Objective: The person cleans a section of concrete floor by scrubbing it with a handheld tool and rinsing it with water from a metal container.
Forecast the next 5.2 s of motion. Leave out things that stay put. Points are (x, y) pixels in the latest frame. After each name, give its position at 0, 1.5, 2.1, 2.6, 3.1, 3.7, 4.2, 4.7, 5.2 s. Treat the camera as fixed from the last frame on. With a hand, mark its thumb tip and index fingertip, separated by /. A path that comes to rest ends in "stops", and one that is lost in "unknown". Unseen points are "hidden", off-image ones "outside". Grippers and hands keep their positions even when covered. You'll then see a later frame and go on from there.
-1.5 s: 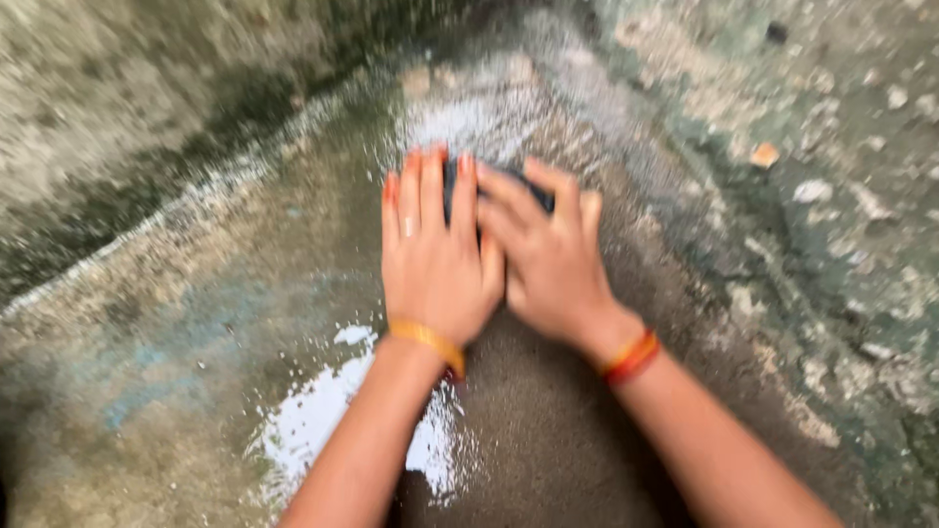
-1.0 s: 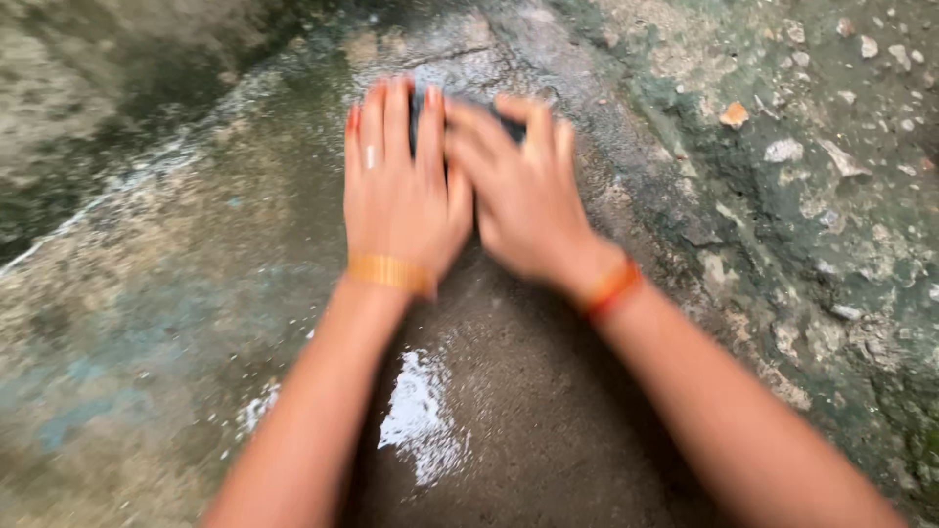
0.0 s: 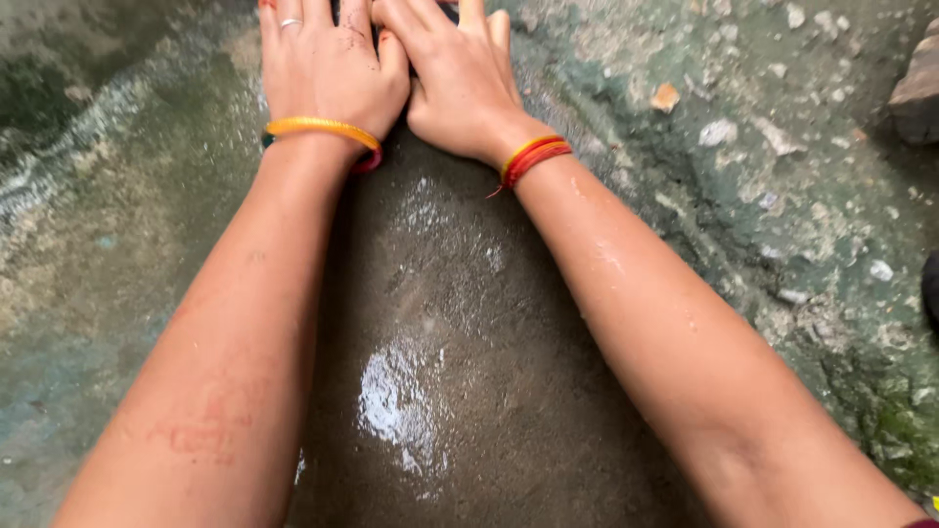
dark oval scrub brush: (374, 12) (179, 164) (104, 164) outside (217, 281) (324, 176) (371, 203) (419, 354) (440, 170)
left hand: (388, 34)/outside (209, 206)/(138, 132) (126, 185)/(46, 133) outside (241, 316)/(185, 229) (354, 202)/(304, 131) (400, 218)/(358, 151) (431, 386)/(397, 296) (466, 195)/(427, 124)
right hand: (412, 76)/(376, 19) (232, 225)/(183, 189) (123, 211)/(93, 175) outside (258, 348)/(224, 308) (351, 228)/(327, 197) (403, 246)/(384, 209) (443, 408)/(425, 369) (468, 216)/(450, 176)

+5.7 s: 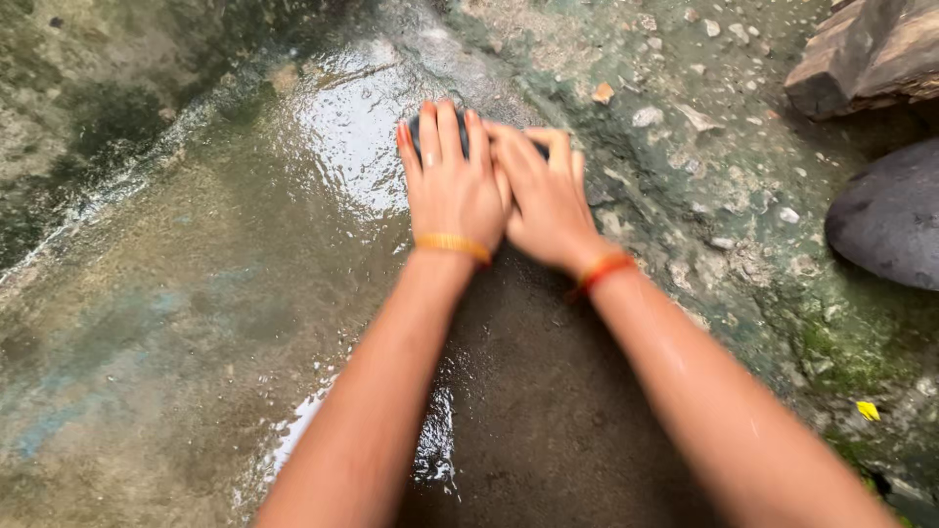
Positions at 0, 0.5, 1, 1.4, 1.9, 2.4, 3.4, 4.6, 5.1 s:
dark oval scrub brush: (477, 150) (513, 216) (506, 234) (465, 106) (451, 178) (455, 236) (417, 142) (459, 179) (468, 192)
left hand: (497, 159)/(467, 110) (530, 243)/(507, 180) (523, 262)/(498, 193) (484, 121)/(456, 68) (467, 204)/(437, 145) (476, 263)/(442, 197) (441, 157)/(403, 108) (479, 207)/(451, 147) (483, 220)/(460, 154)
right hand: (498, 180)/(483, 140) (538, 256)/(523, 215) (534, 274)/(516, 246) (483, 140)/(473, 116) (476, 219)/(457, 179) (482, 274)/(464, 240) (440, 172)/(424, 142) (489, 232)/(470, 179) (490, 242)/(476, 204)

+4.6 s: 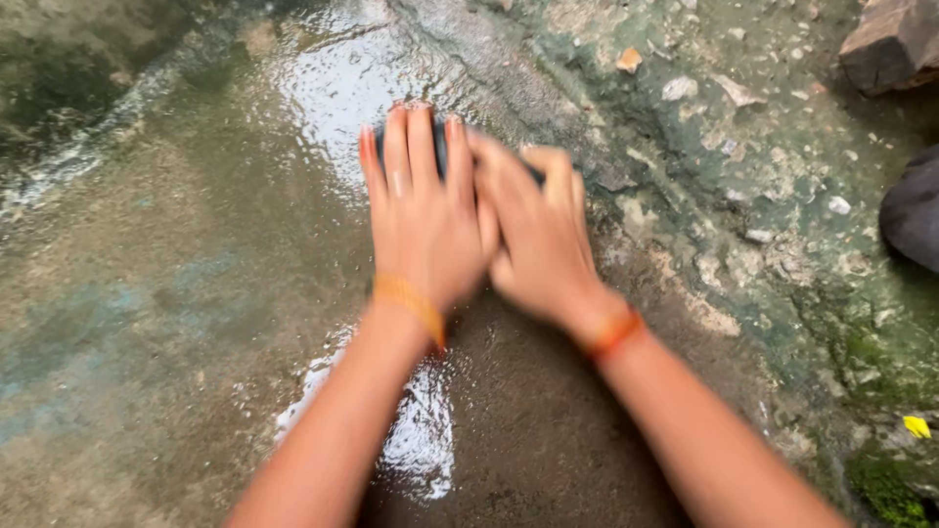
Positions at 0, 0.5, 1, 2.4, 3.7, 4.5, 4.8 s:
dark oval scrub brush: (458, 161) (469, 177) hidden (403, 294) (416, 485) outside (748, 379)
left hand: (480, 193)/(449, 124) (484, 208)/(459, 133) (483, 30)/outside (418, 332)/(366, 249) outside/(400, 450) outside (765, 418)/(752, 334)
right hand: (491, 223)/(471, 162) (493, 234)/(477, 191) (488, 55)/(473, 19) (432, 342)/(395, 294) outside/(421, 501) outside (744, 424)/(758, 368)

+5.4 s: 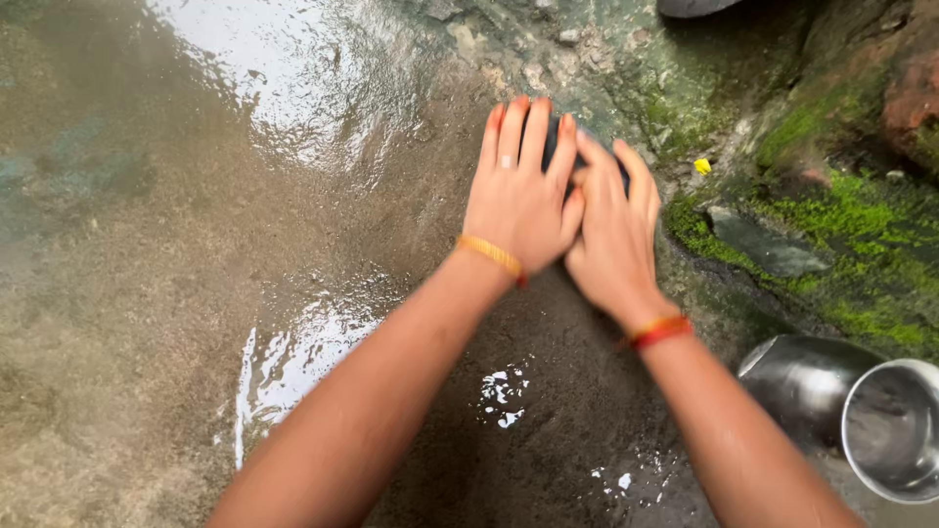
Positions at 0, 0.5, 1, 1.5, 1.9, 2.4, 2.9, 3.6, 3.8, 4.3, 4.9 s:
dark oval scrub brush: (566, 161) (549, 224) (525, 147) (489, 248) (395, 490) (355, 442) (351, 375) (534, 333) (560, 381) (635, 311) (631, 355)
left hand: (579, 190)/(562, 117) (556, 260)/(536, 183) (542, 167)/(521, 97) (509, 267)/(485, 199) (417, 516)/(390, 437) (377, 462)/(343, 393) (382, 391)/(339, 330) (553, 351)/(531, 280) (570, 408)/(553, 332) (653, 330)/(636, 259) (641, 382)/(631, 314)
right hand: (570, 205)/(569, 179) (556, 268)/(552, 231) (534, 183)/(535, 156) (508, 283)/(503, 250) (419, 527)/(423, 505) (390, 471)/(370, 417) (380, 406)/(376, 380) (544, 368)/(543, 327) (575, 422)/(574, 376) (637, 353)/(655, 294) (634, 397)/(637, 377)

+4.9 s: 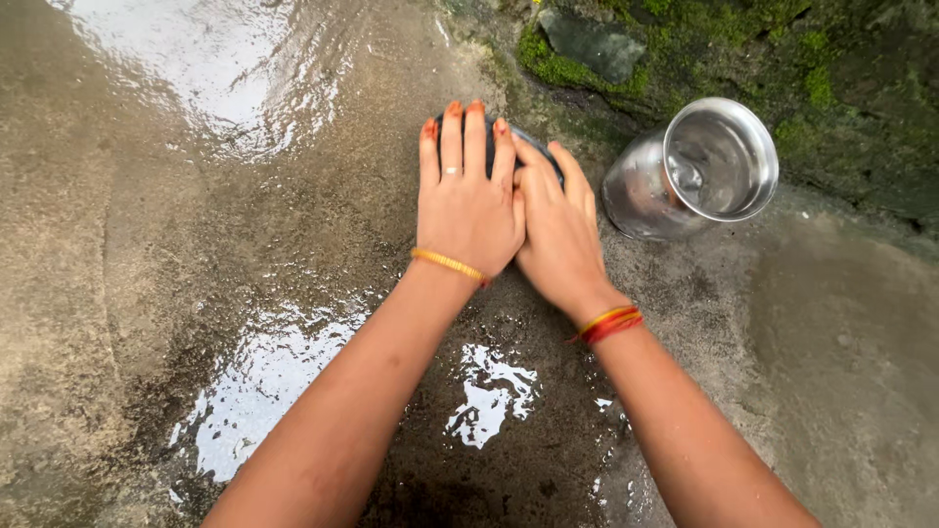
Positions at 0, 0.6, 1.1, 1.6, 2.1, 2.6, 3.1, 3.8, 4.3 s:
dark oval scrub brush: (496, 155) (508, 177) (508, 177) (508, 177) (508, 177) (512, 153) (541, 169) (544, 121) (570, 191)
steel water pot: (690, 170) (709, 162) (742, 124) (297, 53) (188, 91) (189, 116) stops
left hand: (519, 194)/(497, 126) (644, 204)/(687, 155) (682, 174)/(711, 121) (271, 101)/(270, 87) (211, 133)/(132, 67) (516, 177)/(509, 108) (558, 206)/(536, 129) (558, 155)/(529, 75) (581, 234)/(549, 152)
right hand: (515, 209)/(514, 189) (641, 224)/(681, 188) (659, 197)/(712, 157) (328, 186)/(280, 82) (257, 234)/(198, 139) (524, 208)/(513, 159) (566, 227)/(554, 184) (559, 167)/(544, 128) (584, 237)/(567, 188)

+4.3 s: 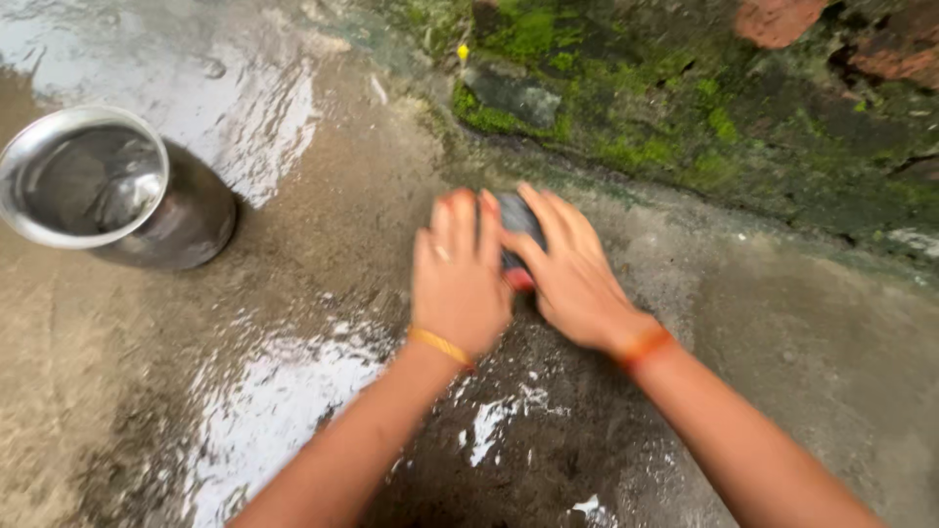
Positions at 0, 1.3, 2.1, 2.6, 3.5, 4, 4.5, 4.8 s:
dark oval scrub brush: (502, 235) (472, 170) (493, 209) (749, 280) (751, 338) (488, 324) (635, 355) (443, 272)
left hand: (520, 274)/(480, 199) (478, 212)/(432, 166) (496, 251)/(461, 214) (748, 318)/(720, 268) (741, 377)/(718, 332) (474, 384)/(445, 338) (617, 391)/(604, 345) (448, 314)/(420, 266)
right hand: (524, 275)/(502, 231) (472, 196)/(451, 178) (482, 236)/(453, 208) (777, 302)/(724, 270) (760, 353)/(715, 328) (478, 343)/(456, 329) (665, 355)/(614, 346) (465, 250)/(420, 249)

